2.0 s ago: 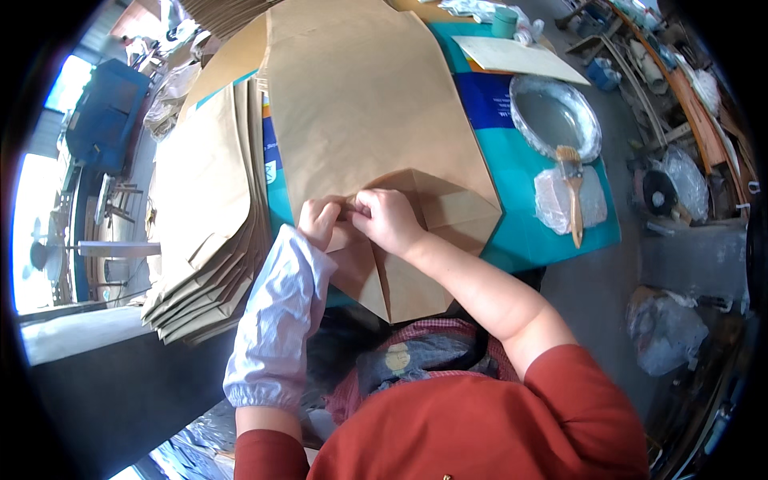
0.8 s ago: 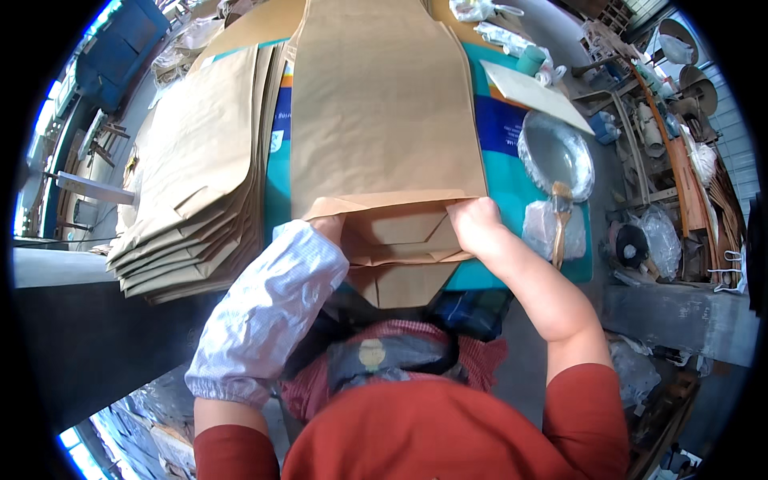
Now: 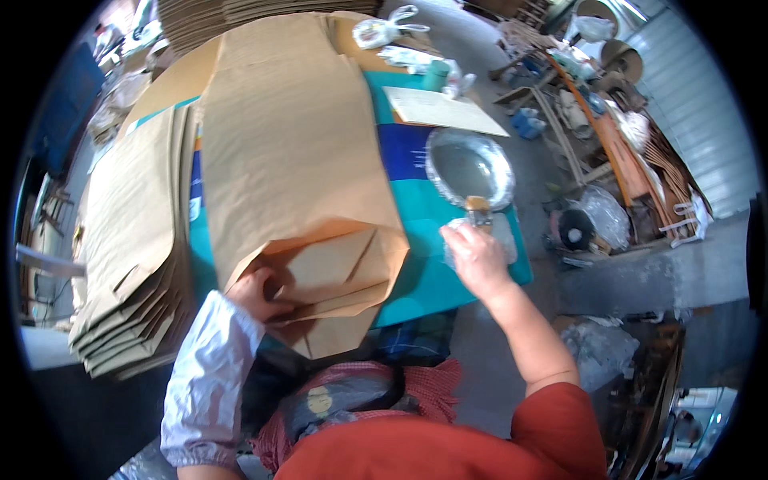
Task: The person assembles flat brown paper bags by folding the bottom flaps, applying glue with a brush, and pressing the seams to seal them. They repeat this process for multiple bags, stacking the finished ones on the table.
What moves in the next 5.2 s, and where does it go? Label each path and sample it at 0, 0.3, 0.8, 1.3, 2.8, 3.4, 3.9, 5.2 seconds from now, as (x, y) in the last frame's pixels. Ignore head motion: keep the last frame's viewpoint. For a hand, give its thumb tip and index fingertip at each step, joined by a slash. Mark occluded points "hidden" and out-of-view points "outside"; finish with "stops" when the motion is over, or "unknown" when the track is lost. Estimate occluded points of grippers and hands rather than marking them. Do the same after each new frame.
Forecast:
brown paper bag: (298, 186) (298, 188) (300, 182) (290, 187) (290, 191) (297, 192) (294, 190) (297, 206)
wooden-handled glue brush: (480, 224) (500, 205) (493, 191) (453, 211) (358, 241) (312, 273) (392, 196) (334, 220)
left hand: (289, 308)/(272, 278) (287, 325)/(267, 280) (288, 338)/(266, 276) (294, 329)/(263, 244) (287, 302)/(275, 295) (283, 265)/(270, 262) (287, 267)/(288, 267) (295, 313)/(284, 276)
right hand: (454, 248)/(446, 238) (493, 214)/(495, 202) (487, 194)/(486, 190) (473, 193)/(459, 199) (355, 243)/(353, 240) (311, 267)/(313, 272) (409, 197)/(397, 187) (359, 213)/(337, 211)

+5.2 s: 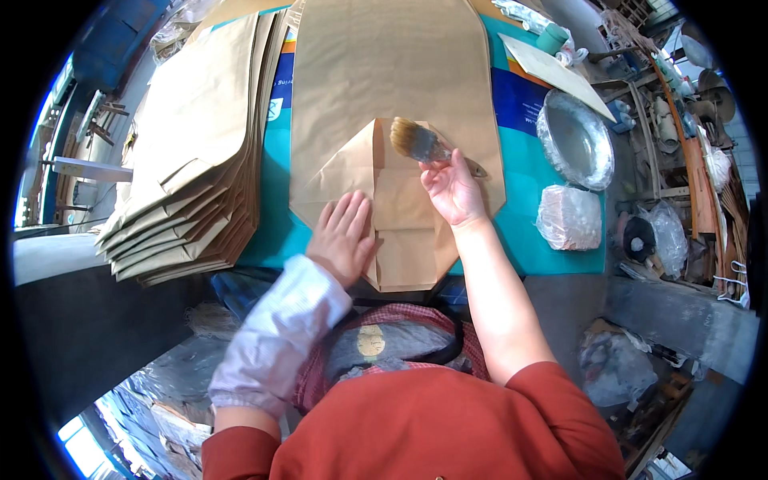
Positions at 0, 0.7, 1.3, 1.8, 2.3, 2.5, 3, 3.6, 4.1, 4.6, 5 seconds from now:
brown paper bag: (394, 126) (393, 122) (398, 117) (389, 126) (390, 119) (391, 119) (390, 110) (391, 111) (389, 108) (395, 120) (393, 122)
wooden-handled glue brush: (434, 149) (448, 293) (391, 284) (461, 287) (496, 175) (463, 136) (379, 144) (581, 208) stops
left hand: (366, 240)/(363, 198) (367, 211)/(358, 168) (362, 191)/(367, 172) (355, 190)/(360, 171) (355, 195)/(361, 173) (356, 197)/(363, 174) (357, 203)/(353, 184) (350, 197)/(351, 182) (330, 178)/(331, 165) (339, 235)/(359, 208) (341, 256)/(356, 243)
right hand: (461, 149)/(436, 141) (445, 304)/(439, 291) (397, 293)/(385, 284) (452, 298)/(455, 284) (488, 171)/(483, 168) (452, 133)/(452, 136) (372, 138)/(376, 143) (581, 223)/(580, 204) (459, 177)/(455, 168) (461, 232)/(437, 210) (453, 260)/(450, 244)

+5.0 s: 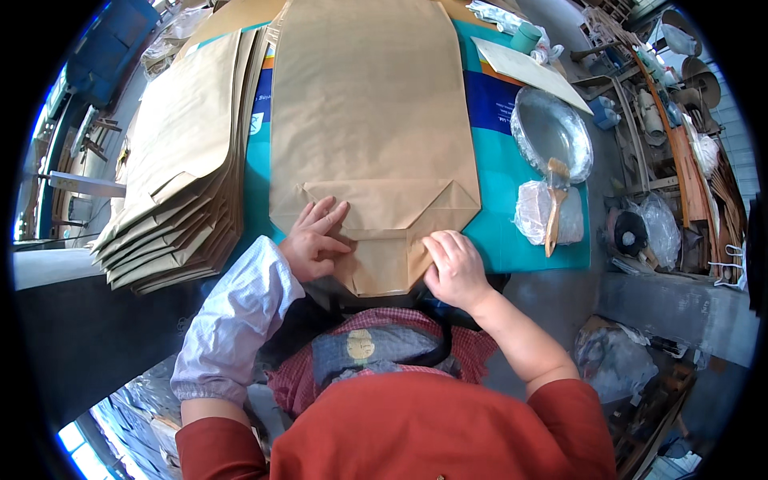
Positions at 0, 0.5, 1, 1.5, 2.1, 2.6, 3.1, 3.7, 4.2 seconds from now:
brown paper bag: (372, 130) (374, 123) (372, 123) (378, 116) (203, 84) (171, 132) (180, 121) stops
brown paper bag: hidden (385, 265) (385, 265) (385, 265) (385, 265) (385, 265) (376, 117) (370, 117) (370, 122)
left hand: (324, 261)/(338, 248) (332, 214)/(324, 211) (339, 185)/(315, 189) (364, 237)/(349, 185) (168, 152)/(175, 139) (133, 241)/(143, 203) (342, 180)/(328, 155) (351, 236)/(353, 191) (316, 204)/(311, 159)
right hand: (433, 261)/(429, 245) (423, 211)/(433, 214) (406, 190)/(430, 197) (393, 229)/(412, 182) (415, 215)/(413, 197) (404, 239)/(400, 226) (415, 181)/(427, 153) (384, 231)/(378, 181) (429, 180)/(426, 166)

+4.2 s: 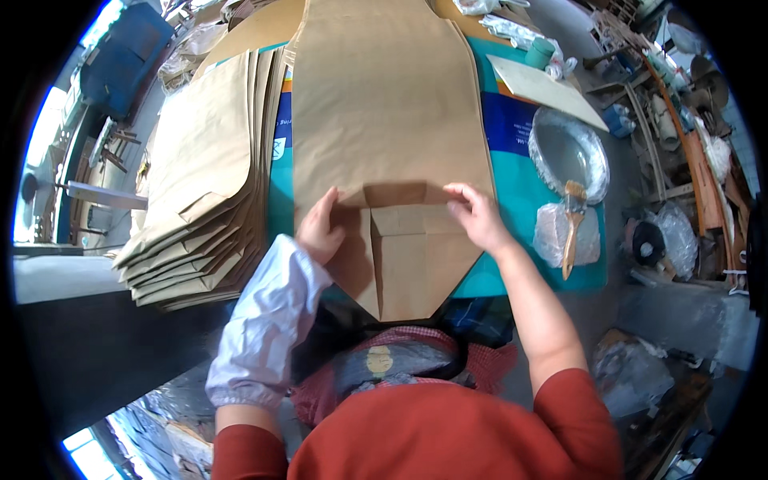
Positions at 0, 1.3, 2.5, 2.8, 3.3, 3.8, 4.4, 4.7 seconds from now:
brown paper bag: (390, 150) (389, 153) (394, 140) (397, 147) (402, 140) (408, 140) (390, 150) (386, 147)
wooden-handled glue brush: (572, 223) (572, 223) (572, 223) (574, 224) (586, 171) (607, 183) (399, 217) (465, 215)
left hand: (339, 230)/(334, 187) (363, 180)/(357, 154) (359, 234)/(353, 225) (364, 261)/(354, 223) (349, 287)/(347, 243) (370, 289)/(358, 192) (375, 279)/(361, 193) (379, 279)/(365, 199)
right hand: (448, 206)/(446, 192) (424, 263)/(426, 239) (439, 226)/(448, 224) (568, 241)/(563, 226) (582, 166)/(584, 171) (612, 180)/(608, 174) (379, 214)/(380, 218) (455, 215)/(456, 219)

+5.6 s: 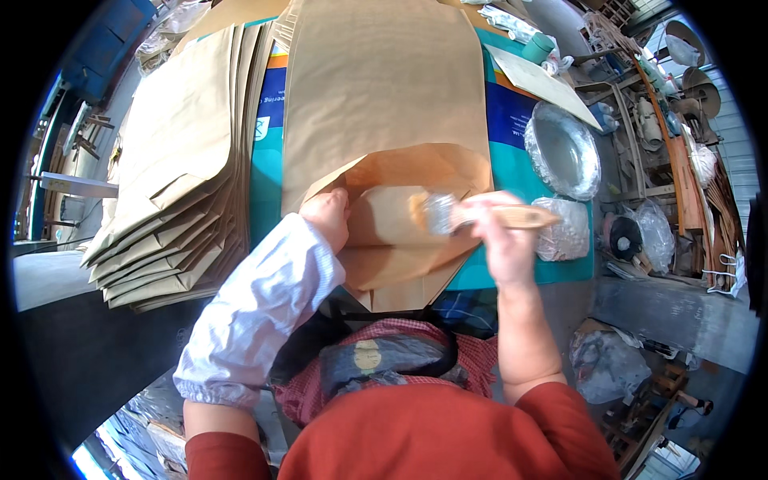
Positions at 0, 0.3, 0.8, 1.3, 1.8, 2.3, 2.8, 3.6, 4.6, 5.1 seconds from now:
brown paper bag: (386, 130) (386, 134) (385, 135) (389, 137) (390, 141) (388, 131) (387, 133) (390, 145) (383, 128) (391, 128)
wooden-handled glue brush: (478, 215) (395, 216) (474, 209) (434, 159) (424, 168) (455, 278) (406, 294) (426, 337) (376, 164) (554, 206)
left hand: (346, 217)/(339, 214) (358, 199)/(346, 198) (355, 208)/(355, 201) (346, 203)/(347, 175) (354, 246)/(348, 205) (373, 230)/(358, 177) (347, 197)/(354, 177) (353, 199)/(356, 180) (349, 222)/(345, 201) (341, 217)/(342, 200)
right hand: (470, 203)/(465, 209) (395, 206)/(394, 214) (489, 201)/(484, 199) (460, 169)/(433, 158) (447, 170)/(426, 164) (455, 287)/(452, 271) (400, 300)/(393, 287) (423, 332)/(423, 320) (366, 160)/(370, 164) (540, 210)/(542, 187)

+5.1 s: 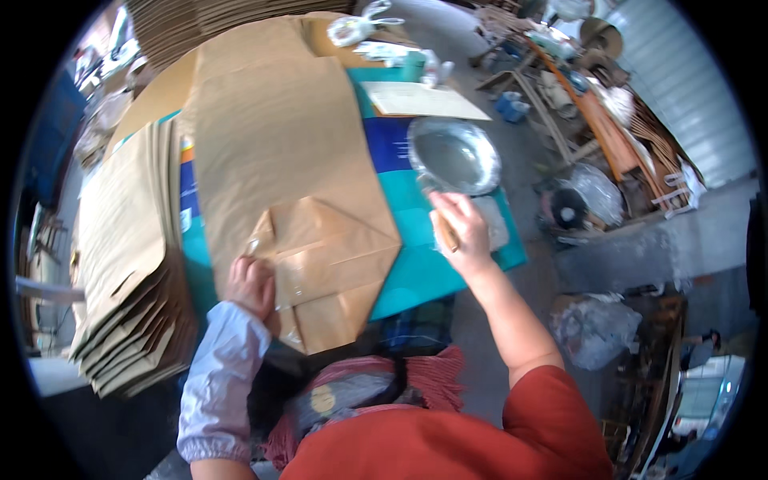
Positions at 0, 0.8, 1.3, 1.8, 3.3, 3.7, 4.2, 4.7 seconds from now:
brown paper bag: (290, 192) (289, 199) (290, 205) (291, 198) (293, 191) (153, 172) (119, 229) (122, 220)
brown paper bag: hidden hidden hidden (308, 335) (308, 335) (308, 335) (308, 335) (287, 202)
wooden-handled glue brush: (439, 214) (472, 218) stops
left hand: (268, 281)/(265, 266) (253, 276)/(252, 269) (265, 322)/(282, 297) (271, 317)/(267, 310) (325, 273)/(316, 262) (129, 252)/(130, 248) (110, 325)/(111, 300) (262, 276)/(251, 261)
right hand: (435, 221)/(428, 201) (362, 248)/(359, 247) (378, 285)/(355, 276) (366, 289)/(372, 286) (359, 271)/(363, 237) (334, 284)/(329, 270) (335, 304)/(329, 293) (367, 251)/(370, 230)

